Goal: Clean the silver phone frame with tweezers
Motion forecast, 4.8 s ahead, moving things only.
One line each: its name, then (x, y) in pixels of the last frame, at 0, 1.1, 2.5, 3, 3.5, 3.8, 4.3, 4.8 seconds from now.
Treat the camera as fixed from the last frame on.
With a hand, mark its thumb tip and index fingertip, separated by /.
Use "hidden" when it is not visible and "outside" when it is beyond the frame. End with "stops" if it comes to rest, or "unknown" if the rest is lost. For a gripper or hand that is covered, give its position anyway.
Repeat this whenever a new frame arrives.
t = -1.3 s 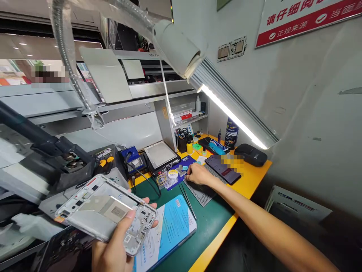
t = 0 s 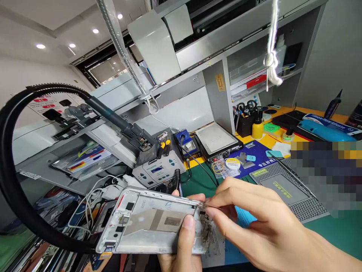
silver phone frame: (156, 222) (160, 222) (162, 236) (161, 234) (161, 233) (160, 231) (161, 232) (167, 230)
small metal blade: (204, 206) (206, 204) (210, 210) (211, 211) (211, 205) (209, 207) (210, 208) (213, 210)
left hand: (186, 214)/(168, 197) (191, 212)/(171, 195) (191, 218)/(179, 203) unknown
right hand: (214, 210)/(211, 217) (215, 207)/(214, 219) (222, 222)/(214, 220) (220, 220)/(219, 227) (216, 213)/(210, 208) (218, 216)/(210, 211) (220, 220)/(212, 218) (224, 217)/(227, 229)

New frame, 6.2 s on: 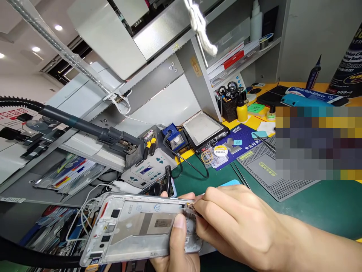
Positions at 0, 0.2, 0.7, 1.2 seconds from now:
left hand: (180, 209)/(159, 198) (178, 208)/(152, 195) (180, 206)/(165, 199) (174, 214)/(158, 201)
right hand: (199, 216)/(210, 229) (199, 216)/(209, 229) (199, 212)/(206, 223) (201, 226)/(188, 214)

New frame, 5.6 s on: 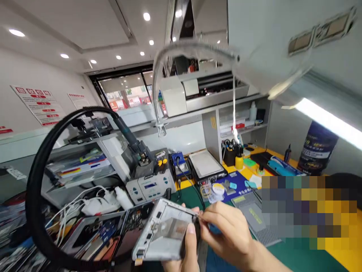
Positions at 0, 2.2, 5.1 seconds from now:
silver phone frame: hidden (162, 223) (163, 234)

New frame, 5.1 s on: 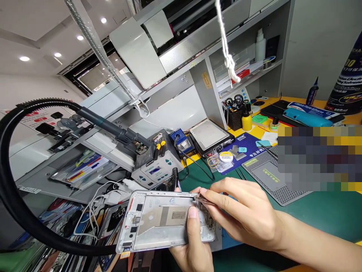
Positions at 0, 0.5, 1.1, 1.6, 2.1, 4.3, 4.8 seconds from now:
silver phone frame: (167, 220) (166, 221) (165, 225) (165, 226) (156, 219) (178, 212) (164, 223)
small metal blade: (200, 199) (201, 201) (202, 202) (202, 201) (202, 201) (196, 209) (202, 202)
left hand: (189, 204)/(165, 196) (186, 207)/(169, 194) (187, 208)/(169, 195) (190, 205)/(172, 195) (191, 205)/(176, 194) (188, 202)/(180, 193) (187, 204)/(169, 194)
right hand: (210, 204)/(202, 197) (213, 204)/(206, 204) (211, 205)/(205, 203) (213, 207)/(207, 205) (211, 207)/(207, 201) (168, 226)/(168, 207) (211, 202)/(203, 201)

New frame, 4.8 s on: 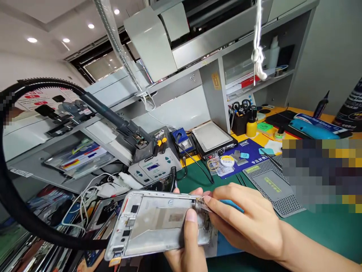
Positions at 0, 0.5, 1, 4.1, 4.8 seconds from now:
silver phone frame: (160, 223) (161, 222) (161, 227) (164, 221) (151, 199)
left hand: (186, 205)/(167, 192) (188, 208)/(165, 195) (189, 208)/(172, 195) (192, 203)/(176, 193) (175, 194)/(166, 177)

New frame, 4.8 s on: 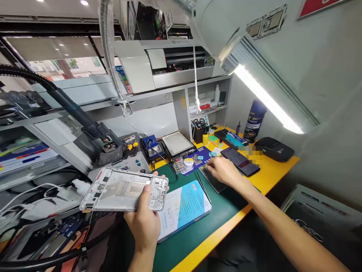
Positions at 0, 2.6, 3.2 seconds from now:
silver phone frame: (126, 190) (112, 216) (110, 219)
metal tweezers: (203, 186) hidden (200, 206)
left hand: (149, 181)/(139, 173) (143, 197)/(134, 187) (145, 198)/(134, 187)

